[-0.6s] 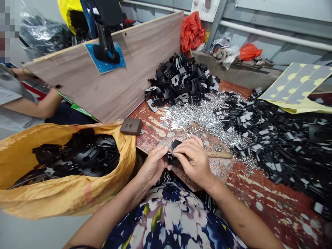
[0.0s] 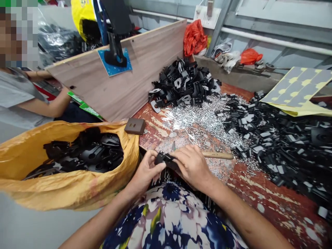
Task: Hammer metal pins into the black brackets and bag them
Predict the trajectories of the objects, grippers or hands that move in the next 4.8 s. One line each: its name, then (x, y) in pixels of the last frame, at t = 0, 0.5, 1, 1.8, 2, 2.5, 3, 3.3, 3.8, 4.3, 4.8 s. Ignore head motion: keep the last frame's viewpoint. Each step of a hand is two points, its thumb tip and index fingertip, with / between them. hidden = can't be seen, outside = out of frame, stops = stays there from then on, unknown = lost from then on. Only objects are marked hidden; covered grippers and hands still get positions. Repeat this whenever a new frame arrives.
green-headed hammer with wooden handle: (204, 154) (201, 165) (191, 163) (209, 151) stops
black bracket with round hole: hidden hidden hidden hidden hidden (179, 129) (181, 143) (183, 147) (196, 153) (181, 152) (179, 151)
small black plastic clip: hidden hidden hidden hidden hidden hidden (219, 112) (222, 113) (197, 158) (182, 156) (179, 161)
left hand: (164, 163)/(159, 158) (162, 151)/(163, 161) (160, 151)/(162, 160) (171, 147)/(171, 148) (173, 149)/(172, 150) (177, 146)/(178, 135) (181, 149)/(176, 152) (179, 149)/(178, 151) (199, 159)/(197, 162) (181, 157)/(180, 161) (180, 162)/(175, 167)
right hand: (181, 155)/(176, 155) (198, 164)/(194, 159) (189, 164)/(182, 152) (260, 112)/(252, 105) (201, 109)/(203, 102) (186, 125)/(183, 124) (219, 113)/(219, 110) (223, 117)/(217, 115) (201, 157)/(194, 154) (189, 154)/(182, 151) (182, 163)/(185, 165)

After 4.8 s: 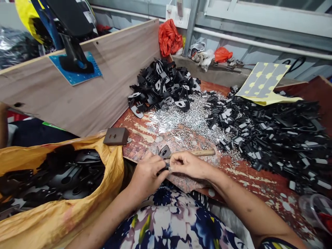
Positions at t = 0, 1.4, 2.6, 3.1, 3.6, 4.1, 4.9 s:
green-headed hammer with wooden handle: (190, 153) (190, 153) (183, 157) (191, 154) (181, 162) (187, 175) (187, 175)
black bracket with round hole: (165, 156) (160, 156) hidden (150, 165) (149, 168) hidden hidden
small black plastic clip: (167, 166) (158, 164) hidden hidden hidden hidden hidden
left hand: (167, 167)/(163, 174) (157, 154)/(159, 158) unknown
right hand: (169, 168)/(173, 169) (162, 158)/(163, 162) (182, 157)/(184, 158) (193, 167)/(188, 152) (182, 165)/(178, 156) (188, 107)/(187, 98) (216, 125)/(214, 123)

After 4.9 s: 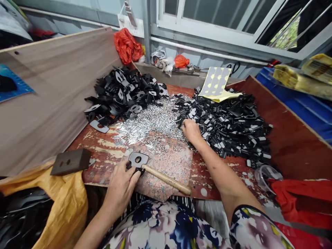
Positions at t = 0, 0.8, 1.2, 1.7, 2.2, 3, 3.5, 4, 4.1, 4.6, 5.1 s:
green-headed hammer with wooden handle: (162, 177) (162, 177) (162, 177) (162, 177) (162, 177) (162, 177) (162, 177) (161, 175) (160, 175) (159, 173) (160, 168)
black bracket with round hole: (137, 161) (155, 162) (150, 170) (146, 162) (147, 173) (128, 166) (125, 165) (125, 168) (124, 171) (117, 185) (120, 182)
small black plastic clip: (182, 127) (156, 164) (151, 174) (150, 170) (146, 186) (121, 173) (121, 174) hidden hidden hidden hidden
left hand: (136, 171)/(137, 174) (154, 167)/(156, 171) (150, 174)/(150, 180) (153, 178)/(151, 177) (151, 185)/(143, 195) (121, 170)/(123, 174) (116, 163)/(122, 170) (122, 168)/(123, 174) (120, 175)/(122, 178) (112, 185)/(120, 182) (115, 180)/(120, 191)
right hand: (184, 125)/(182, 123) (160, 159)/(152, 160) (155, 174)/(148, 174) (165, 160)/(168, 164) (152, 175)/(155, 177) (154, 133)/(148, 134) (133, 157)/(132, 160) (127, 178)/(123, 185) (126, 178)/(125, 184) (167, 177)/(168, 177) (165, 174)/(161, 166)

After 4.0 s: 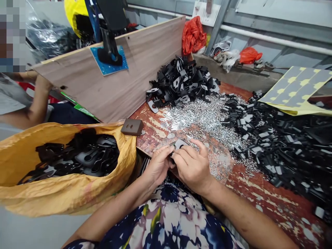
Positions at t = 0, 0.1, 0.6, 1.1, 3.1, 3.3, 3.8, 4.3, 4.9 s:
green-headed hammer with wooden handle: (195, 172) (195, 171) (194, 167) (197, 163) (197, 170) stops
black bracket with round hole: (177, 149) (176, 151) (161, 160) (162, 159) hidden hidden hidden hidden hidden
black bracket with round hole: (183, 99) (183, 99) (183, 99) (183, 99) hidden (171, 145) (172, 149) (166, 145) (189, 166)
small black plastic clip: hidden hidden hidden hidden hidden hidden (239, 154) (221, 168) (225, 168)
left hand: (176, 148)/(173, 153) (175, 153)/(172, 156) (158, 158)/(162, 158) (160, 155)/(161, 165) (148, 151)/(151, 140) (170, 154)/(170, 141) (178, 160)/(176, 154) (170, 150)/(166, 155) (192, 167)/(186, 165)
right hand: (178, 158)/(173, 162) (177, 158)/(174, 162) (202, 175)/(204, 175) (202, 171)/(199, 162) unknown

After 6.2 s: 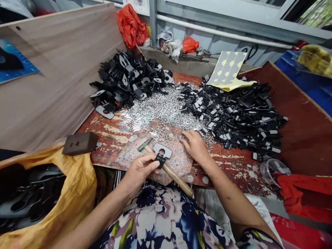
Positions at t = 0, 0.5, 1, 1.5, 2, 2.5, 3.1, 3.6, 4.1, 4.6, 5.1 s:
green-headed hammer with wooden handle: (169, 171) (169, 171) (169, 171) (169, 171) (167, 168) (166, 166) (159, 149) (156, 158) (161, 156) (165, 160) (165, 160)
black bracket with round hole: (162, 154) (156, 157) (144, 157) (139, 153) (140, 153) (113, 189) (123, 165) (119, 167) hidden hidden hidden
black bracket with round hole: (105, 111) (105, 111) (105, 111) (105, 111) (105, 111) (105, 111) (105, 111) (105, 111) (105, 111) (109, 118) (94, 107)
small black plastic clip: (160, 160) (156, 163) (137, 163) (137, 162) hidden hidden hidden hidden hidden hidden hidden
silver metal pin: hidden hidden (156, 139) (138, 157) hidden hidden hidden hidden hidden hidden hidden
left hand: (161, 163)/(161, 164) (159, 163)/(152, 172) (139, 160)/(137, 167) (136, 152)/(140, 156) (135, 156)/(135, 161) (107, 179)/(113, 176) (116, 162)/(125, 168) (113, 163)/(124, 168) outside/(21, 174) (107, 109)/(109, 107) (132, 117)/(115, 114)
right hand: (184, 140)/(180, 137) (164, 162)/(158, 161) (162, 141)/(162, 147) (143, 157)/(141, 162) (140, 165)/(133, 171) (159, 163)/(162, 161) (166, 161)/(153, 147) (158, 162)/(151, 152) (163, 157)/(156, 150) (163, 159)/(157, 151) (175, 157)/(171, 148)

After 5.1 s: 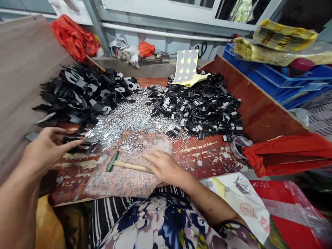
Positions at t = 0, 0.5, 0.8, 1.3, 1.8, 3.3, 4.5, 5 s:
black bracket with round hole: (78, 141) (91, 155) (100, 164) (137, 164) (141, 164) (121, 169) (98, 180) (92, 180)
small black plastic clip: hidden hidden (179, 124) (139, 167) (140, 170) (121, 178) (91, 192) (83, 192)
silver metal pin: hidden hidden hidden hidden hidden hidden (123, 151) (114, 158)
right hand: (149, 164)/(143, 156) (179, 128)/(172, 130) (179, 128)/(174, 127) (145, 163)/(135, 164) (159, 161)/(153, 159) (135, 180)/(113, 183) (130, 149)/(126, 154) (119, 157)/(116, 160)

